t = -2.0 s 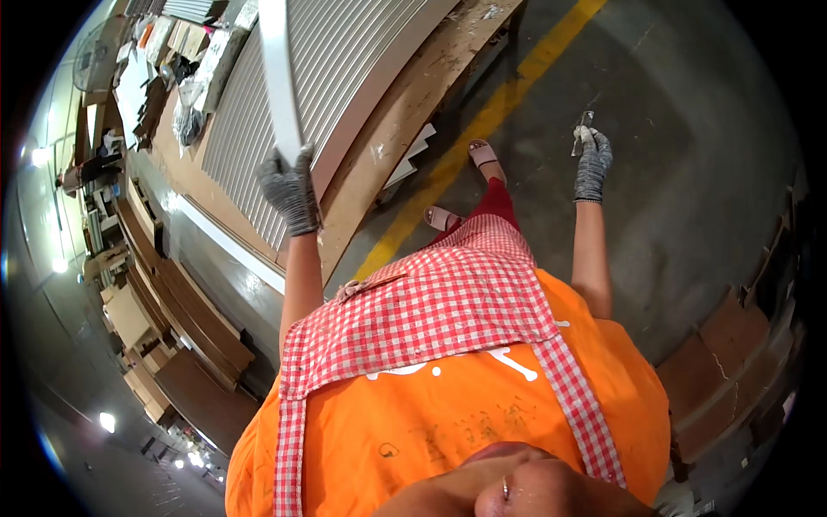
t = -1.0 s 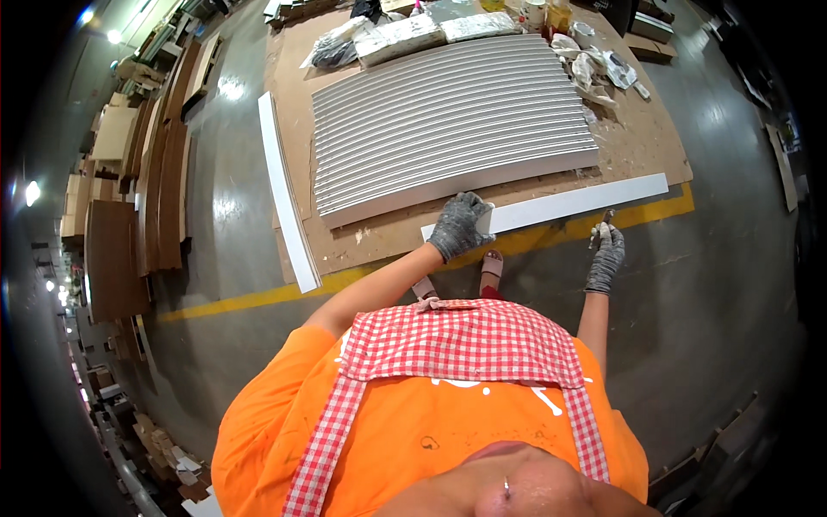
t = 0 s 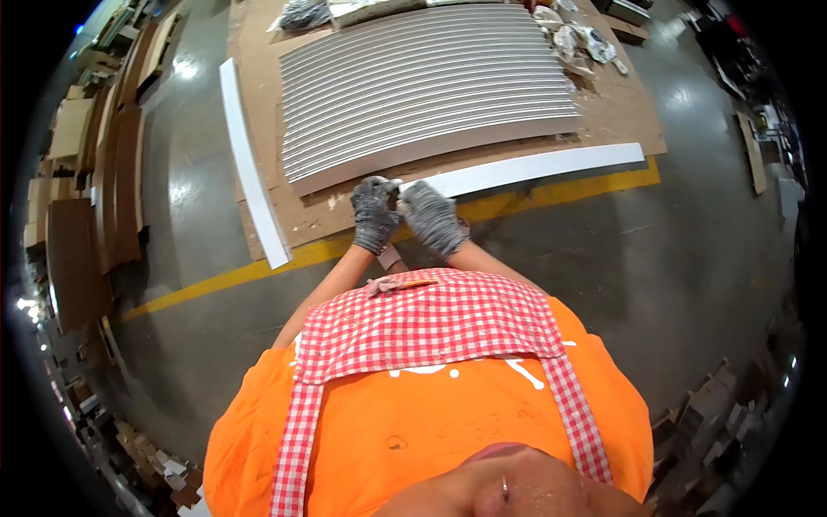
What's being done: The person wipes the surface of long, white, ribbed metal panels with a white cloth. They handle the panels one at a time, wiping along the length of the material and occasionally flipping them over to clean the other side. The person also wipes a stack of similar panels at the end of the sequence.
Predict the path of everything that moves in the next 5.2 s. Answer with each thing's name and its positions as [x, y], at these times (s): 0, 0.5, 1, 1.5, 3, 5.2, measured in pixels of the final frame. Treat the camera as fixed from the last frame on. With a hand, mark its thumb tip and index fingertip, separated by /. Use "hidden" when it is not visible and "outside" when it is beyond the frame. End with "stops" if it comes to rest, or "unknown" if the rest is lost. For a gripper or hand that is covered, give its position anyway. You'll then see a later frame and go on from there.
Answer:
small metal blade tool: [398, 194] [447, 182] [584, 162] [510, 171] [640, 144] [649, 164]
left hand: [404, 207]/[398, 184] [414, 213]/[398, 184] [415, 212]/[398, 183] [413, 211]/[400, 183] [370, 194]/[368, 184] [398, 194]/[389, 184]
right hand: [404, 202]/[408, 198] [452, 188]/[457, 187] [583, 168]/[584, 176] [510, 172]/[513, 170] [640, 147]/[642, 148] [649, 167]/[649, 173]

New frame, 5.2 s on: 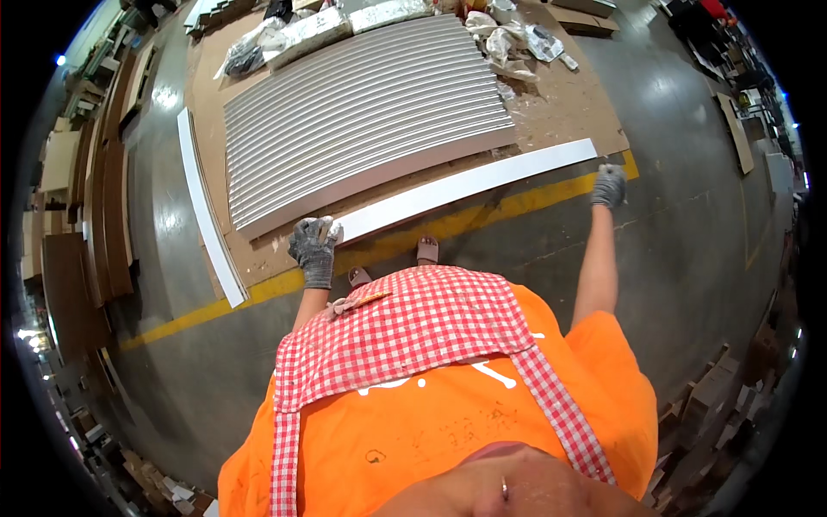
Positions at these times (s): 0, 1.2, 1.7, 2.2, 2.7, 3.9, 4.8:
long white panel: [472, 181] [458, 183] [375, 184] [380, 182] [372, 186] stops
long white panel: [203, 211] [203, 211] [203, 211] [203, 211] [196, 204] [436, 141] [484, 176]
small metal blade tool: [606, 162] [581, 132] [518, 126] [467, 113] [408, 104] [569, 205] [418, 202]
left hand: [336, 230]/[326, 222] [329, 235]/[326, 234] [256, 242]/[250, 237] [259, 245]/[248, 236] [239, 269]/[217, 271] [349, 249]/[329, 227] [384, 237]/[376, 207]
right hand: [605, 165]/[606, 171] [581, 135]/[586, 140] [517, 132]/[522, 137] [522, 130]/[521, 136] [410, 112]/[412, 115] [567, 210]/[567, 211] [427, 208]/[432, 205]

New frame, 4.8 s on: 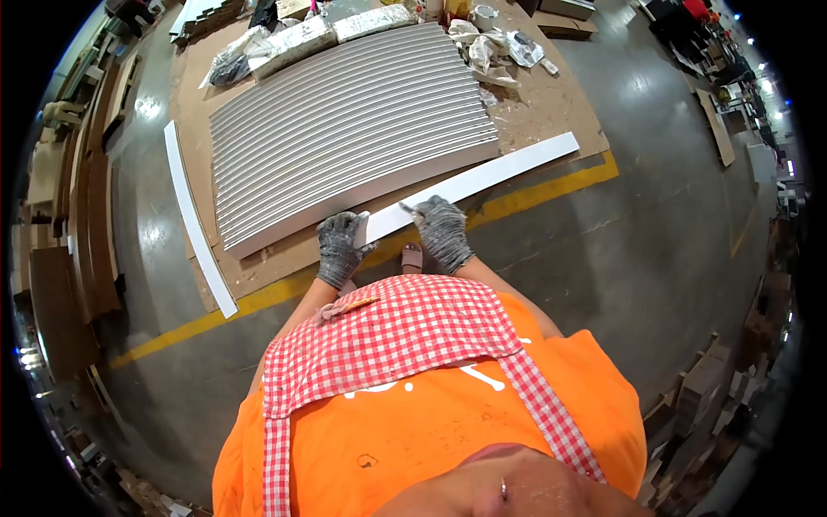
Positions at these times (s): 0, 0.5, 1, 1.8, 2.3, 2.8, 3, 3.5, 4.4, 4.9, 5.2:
long white panel: [472, 181] [473, 192] [459, 190] [445, 195] [454, 190] [450, 192] [449, 191] [456, 190] [432, 200] [352, 204] [343, 210]
small metal blade tool: [407, 208] [600, 157] [589, 142] [562, 129] [325, 242] [547, 163] [476, 178] [589, 152] [574, 146] [505, 144] [505, 138]
left hand: [374, 244]/[365, 214] [364, 249]/[358, 220] [340, 245]/[335, 235] [345, 249]/[317, 228] [335, 257]/[319, 231] [340, 255]/[322, 232] [337, 256]/[318, 234] [336, 256]/[318, 233] [327, 253]/[308, 247] [251, 258]/[243, 254] [252, 265]/[239, 258]
right hand: [416, 214]/[420, 211] [601, 158]/[601, 166] [589, 144]/[585, 146] [562, 135]/[563, 138] [337, 245]/[340, 240] [548, 175]/[547, 180] [477, 181]/[477, 178] [587, 155]/[588, 160] [575, 149]/[576, 155] [505, 150]/[509, 152] [507, 142]/[508, 148]

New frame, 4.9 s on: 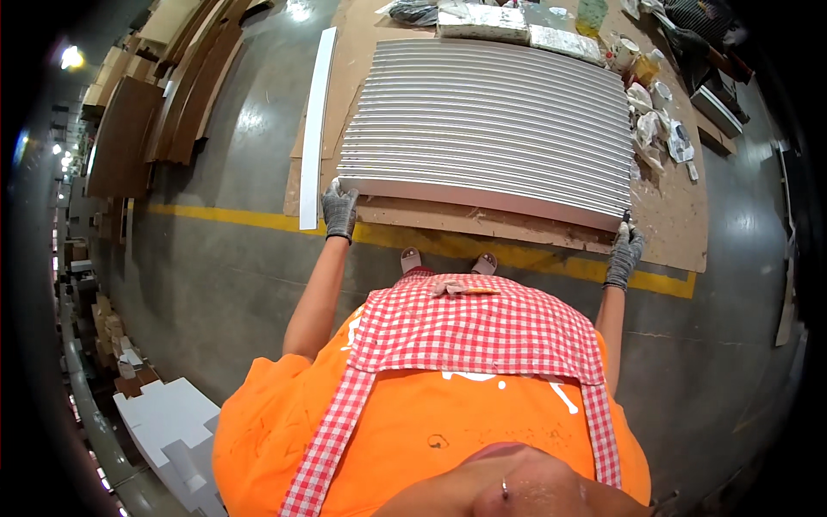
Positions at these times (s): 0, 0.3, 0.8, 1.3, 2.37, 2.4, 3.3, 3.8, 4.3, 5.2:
long white panel: [314, 127] [314, 127] [319, 121] [321, 119] [514, 150] [523, 157] [571, 250] [562, 236] [567, 242] [568, 240]
small metal blade tool: [627, 218] [630, 214] [621, 208] [446, 152] [612, 178] [617, 181] [618, 253] [580, 238] [508, 233] [689, 239]
left hand: [356, 190]/[350, 181] [352, 195]/[343, 183] [332, 212]/[303, 204] [333, 206]/[314, 198] [440, 275]/[432, 245] [444, 278]/[439, 249] [459, 257]/[458, 220] [451, 243]/[445, 210] [449, 256]/[441, 221] [461, 263]/[450, 220]
right hand: [625, 224]/[626, 227] [630, 219]/[628, 224] [616, 215]/[612, 220] [447, 158]/[448, 162] [608, 188]/[596, 175] [616, 193]/[604, 179] [624, 254]/[620, 255] [583, 246]/[587, 245] [515, 241]/[518, 240] [688, 238]/[688, 240]

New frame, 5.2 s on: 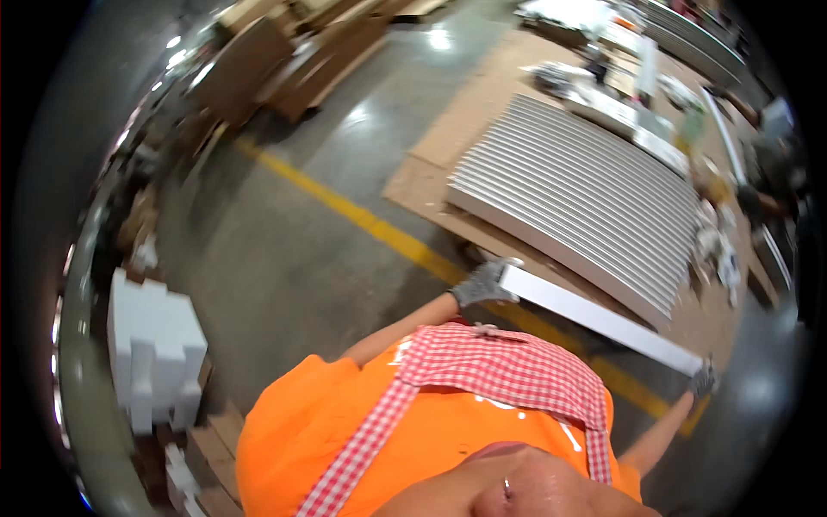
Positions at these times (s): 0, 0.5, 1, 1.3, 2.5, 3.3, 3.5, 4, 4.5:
long white panel: [607, 323] [614, 320] [602, 302] [601, 305] [606, 307] [608, 312] [611, 312] [608, 312] [601, 317]
small metal blade tool: [709, 361] [709, 360] [708, 359] [708, 359] [635, 317] [506, 249] [578, 278] [695, 366] [700, 356]
left hand: [516, 301]/[521, 261] [508, 294]/[512, 284] [512, 262]/[509, 238] [515, 268]/[498, 228] [505, 261]/[503, 228] [503, 267]/[499, 234] [494, 272]/[495, 241] [496, 256]/[503, 240] [493, 260]/[500, 254]
right hand: [709, 359]/[708, 362] [733, 353]/[730, 358] [702, 364]/[692, 374] [704, 357]/[702, 358] [637, 321]/[639, 320] [506, 259]/[513, 255] [576, 289]/[577, 282] [696, 367]/[692, 377] [699, 360]/[696, 367]

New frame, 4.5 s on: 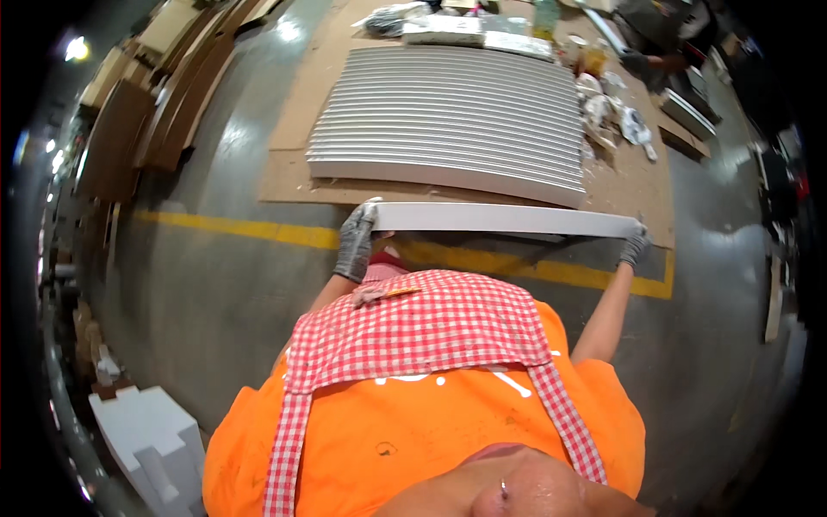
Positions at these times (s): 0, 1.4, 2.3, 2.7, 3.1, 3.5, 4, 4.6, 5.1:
long white panel: [510, 218] [432, 187] [422, 188] stops
small metal blade tool: [641, 220] [596, 191] [505, 113] [500, 112] [501, 107] [480, 28] hidden hidden hidden
left hand: [372, 208]/[379, 200] [312, 159]/[308, 149] [375, 154]/[375, 136] [376, 155]/[376, 137] [364, 153]/[368, 139] [284, 176]/[282, 169] [281, 226]/[280, 220] [298, 213]/[299, 207] [327, 251]/[326, 248]
right hand: [642, 224]/[642, 232] [595, 192]/[586, 193] [505, 118]/[509, 119] [501, 117]/[505, 120] [504, 112]/[506, 116] [482, 32]/[489, 33] [456, 24]/[461, 22] [426, 118]/[437, 92] [442, 123]/[443, 108]

